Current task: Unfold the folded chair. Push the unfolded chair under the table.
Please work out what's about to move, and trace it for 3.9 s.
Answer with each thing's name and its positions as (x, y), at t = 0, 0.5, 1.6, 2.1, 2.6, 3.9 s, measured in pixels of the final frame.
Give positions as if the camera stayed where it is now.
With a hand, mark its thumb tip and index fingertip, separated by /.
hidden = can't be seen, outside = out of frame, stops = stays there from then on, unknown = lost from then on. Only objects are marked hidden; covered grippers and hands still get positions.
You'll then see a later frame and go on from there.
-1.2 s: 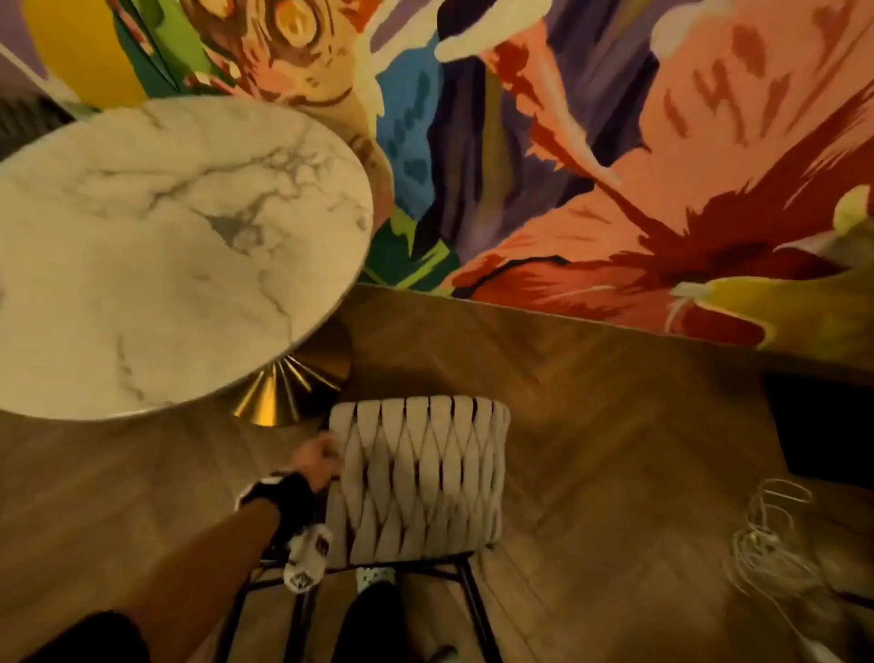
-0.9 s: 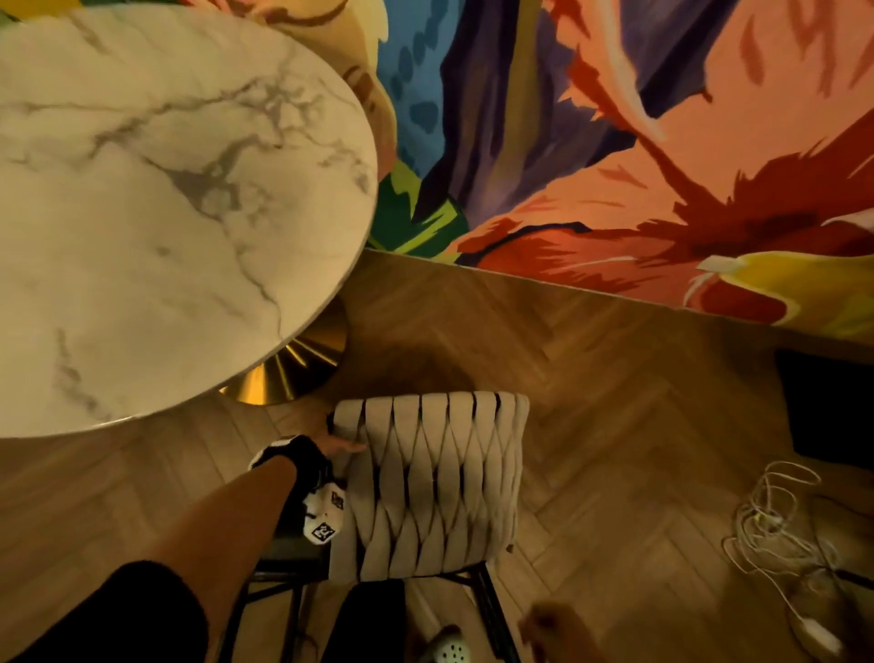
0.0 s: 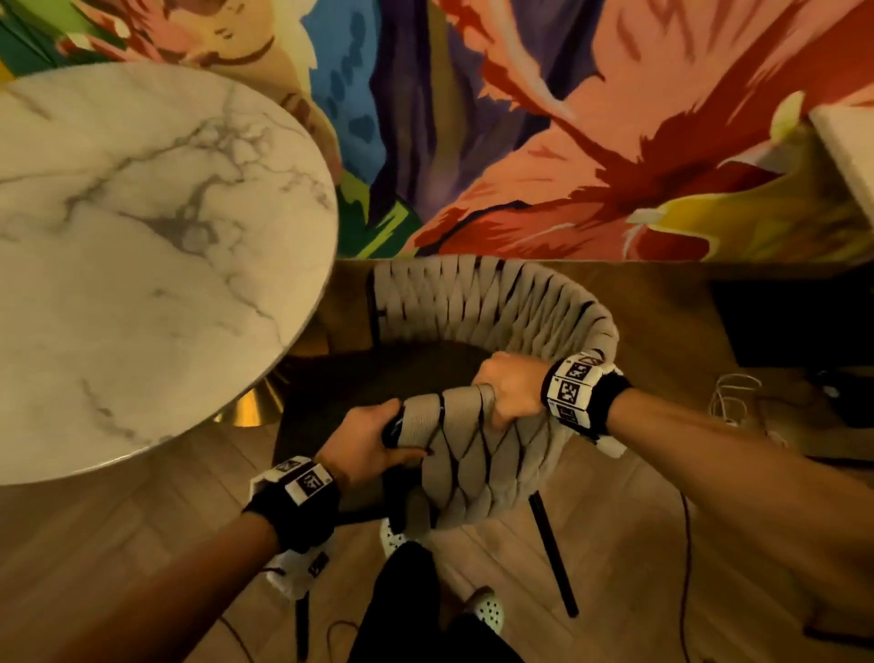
chair with woven gray backrest and dark seat: (437, 396) (536, 446) hidden hidden hidden (429, 234)
left hand: (426, 454)/(415, 421) (377, 662)/outside unknown
right hand: (495, 432)/(493, 417) (558, 603)/(545, 576) unknown

